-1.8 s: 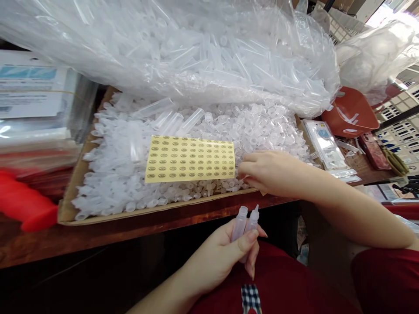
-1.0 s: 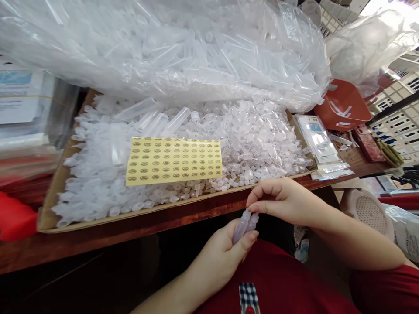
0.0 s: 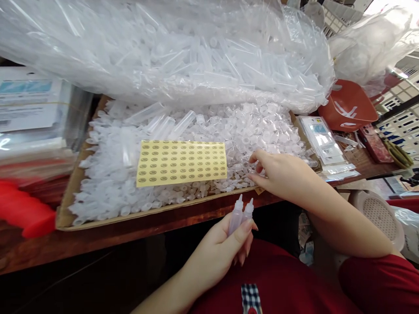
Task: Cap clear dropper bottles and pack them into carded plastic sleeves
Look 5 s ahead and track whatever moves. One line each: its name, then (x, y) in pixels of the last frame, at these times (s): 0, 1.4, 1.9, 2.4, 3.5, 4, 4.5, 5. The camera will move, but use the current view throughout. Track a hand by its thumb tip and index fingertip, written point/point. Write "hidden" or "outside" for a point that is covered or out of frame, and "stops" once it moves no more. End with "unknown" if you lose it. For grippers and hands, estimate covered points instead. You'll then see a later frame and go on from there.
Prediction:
pair of clear dropper bottles: (240, 218) (257, 232) (259, 237) (254, 241) (247, 228) (256, 236) (266, 239) (268, 237)
small clear bottle cap: (252, 167) (277, 219) (279, 224) (274, 229) (262, 214) hidden hidden hidden
small clear bottle cap: hidden hidden hidden hidden (249, 160) (264, 223) (276, 227) (279, 226)
left hand: (253, 220)/(255, 235) (273, 240)/(266, 251) (276, 246)/(266, 258) (277, 251)/(257, 267) (258, 235)/(262, 242) (273, 240)/(258, 260) (285, 246)/(271, 264) (287, 243)/(270, 256)
right hand: (250, 174)/(252, 164) (277, 230)/(272, 225) (277, 238)/(272, 232) (271, 244)/(277, 243) (250, 171)/(242, 160) (270, 228)/(259, 223) (279, 232)/(270, 226) (281, 228)/(279, 228)

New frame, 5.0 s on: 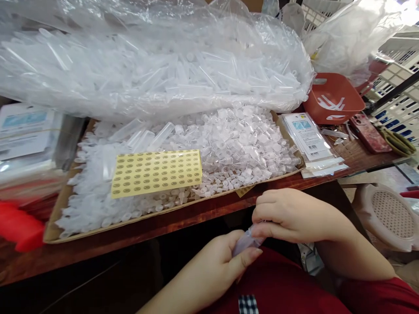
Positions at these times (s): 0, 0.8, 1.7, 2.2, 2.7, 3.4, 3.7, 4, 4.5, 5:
pair of clear dropper bottles: (246, 242) (245, 236) (251, 229) (299, 219) (348, 208) (322, 206) (327, 206) (381, 196) (288, 193) (279, 204)
carded plastic sleeve: (308, 137) (308, 137) (308, 137) (308, 137) (308, 137) (305, 126) (312, 126) (316, 143) (242, 192) (228, 206)
small clear bottle cap: hidden hidden (264, 208) (303, 198) (362, 197) (332, 196) (341, 198) (415, 191) (307, 175) (298, 183)
small clear bottle cap: (253, 229) hidden (255, 201) (289, 196) (346, 183) (320, 186) (328, 187) (392, 176) (286, 166) (275, 175)
white adhesive backing strip: hidden hidden hidden hidden hidden hidden hidden (338, 212) (245, 255) (234, 264)
left hand: (263, 247)/(250, 262) (261, 239)/(248, 255) (264, 219)/(259, 246) (313, 220)/(305, 211) (365, 180)/(347, 177) (315, 155)/(313, 147) (323, 152)/(324, 143) (314, 185)/(318, 156) (230, 237)/(221, 200) (228, 251)/(230, 211)
right hand: (252, 232)/(256, 232) (249, 224)/(261, 229) (266, 187)/(256, 188) (317, 272)/(280, 241) (348, 215)/(325, 225) (316, 215)/(304, 225) (317, 212)/(304, 220) (356, 202)/(329, 196) (272, 206)/(265, 212) (264, 222)/(259, 229)

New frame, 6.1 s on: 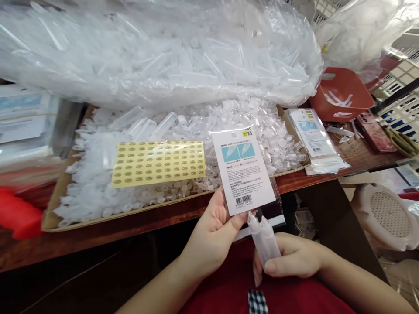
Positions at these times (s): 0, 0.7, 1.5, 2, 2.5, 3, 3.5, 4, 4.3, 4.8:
pair of clear dropper bottles: (265, 241) (259, 228) (254, 230) (256, 239) (254, 239) hidden hidden hidden hidden hidden
carded plastic sleeve: (244, 174) (248, 177) (244, 185) (241, 192) (237, 201) (242, 212) (247, 231) (250, 247) (250, 256) (251, 253)
white adhesive backing strip: (275, 221) (256, 228) (267, 241) (267, 246) (254, 260) (263, 270) (268, 293) (273, 302) (276, 311) outside
left hand: (251, 208)/(245, 181) (251, 220)/(250, 194) (252, 242)/(248, 200) (258, 253)/(246, 192) (252, 266)/(248, 213) (263, 280)/(256, 225) (252, 219)/(260, 213) (260, 247)/(268, 226) (263, 266)/(276, 243) (268, 264)/(271, 233)
right hand: (265, 270)/(259, 287) (262, 236)/(255, 257) (284, 259)/(275, 218) (256, 262)/(266, 189) (254, 242)/(252, 203) (266, 223)/(256, 197) (275, 242)/(265, 230) (278, 252)/(274, 246) (287, 259)/(281, 259) (288, 252)/(280, 250)

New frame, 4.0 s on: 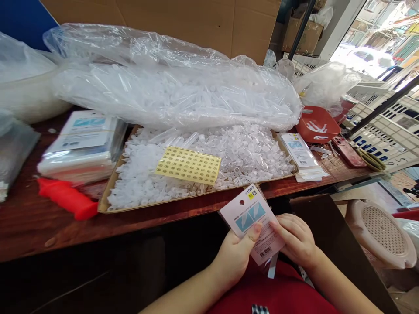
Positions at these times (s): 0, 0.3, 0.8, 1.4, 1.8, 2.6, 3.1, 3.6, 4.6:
carded plastic sleeve: (254, 227) (255, 230) (256, 228) (253, 207) (253, 207) (132, 215) (127, 218) (191, 217) (216, 207)
yellow sticker sheet: (189, 166) (189, 166) (189, 166) (189, 166) (189, 166) (194, 173) (204, 166) (318, 151) (290, 144)
white adhesive backing strip: (273, 265) (275, 267) (273, 270) (260, 256) (260, 257) (176, 267) (167, 265) (213, 276) (235, 262)
left hand: (262, 222)/(267, 212) (264, 231)/(273, 221) (267, 228)/(270, 214) (253, 202)/(259, 196) (252, 201)/(258, 193) (153, 239)/(147, 213) (138, 239)/(140, 215) (202, 240)/(195, 217) (225, 227)/(219, 210)
right hand: (276, 237)/(272, 222) (282, 239)/(277, 228) (283, 233)/(275, 220) (264, 242)/(267, 198) (260, 238)/(267, 200) (218, 178)/(227, 156) (215, 173)/(221, 153) (330, 152)/(332, 148) (295, 145)/(303, 141)

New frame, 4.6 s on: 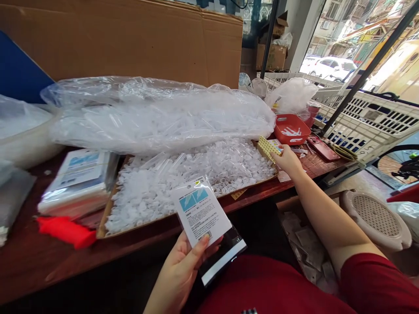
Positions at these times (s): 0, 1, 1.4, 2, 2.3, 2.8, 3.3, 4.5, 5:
carded plastic sleeve: (203, 216) (216, 205) (216, 208) (216, 207) (219, 208) stops
white adhesive backing strip: (224, 262) (223, 247) (221, 250) (221, 249) (222, 250) (222, 248) (220, 248) (229, 251) (228, 250)
left hand: (211, 232)/(208, 219) (220, 227)/(223, 214) (220, 232)/(222, 224) (217, 231)/(223, 227) (217, 233)/(223, 226) (221, 228)/(225, 219) (222, 226)/(225, 215) (224, 222)/(227, 211) (223, 229)/(228, 217)
right hand: (272, 150)/(279, 146) (227, 232)/(220, 200) (228, 233)/(221, 209) (231, 231)/(224, 209) (228, 235)/(221, 207) (227, 237)/(219, 208) (228, 237)/(223, 201) (238, 228)/(229, 199) (232, 234)/(227, 201)

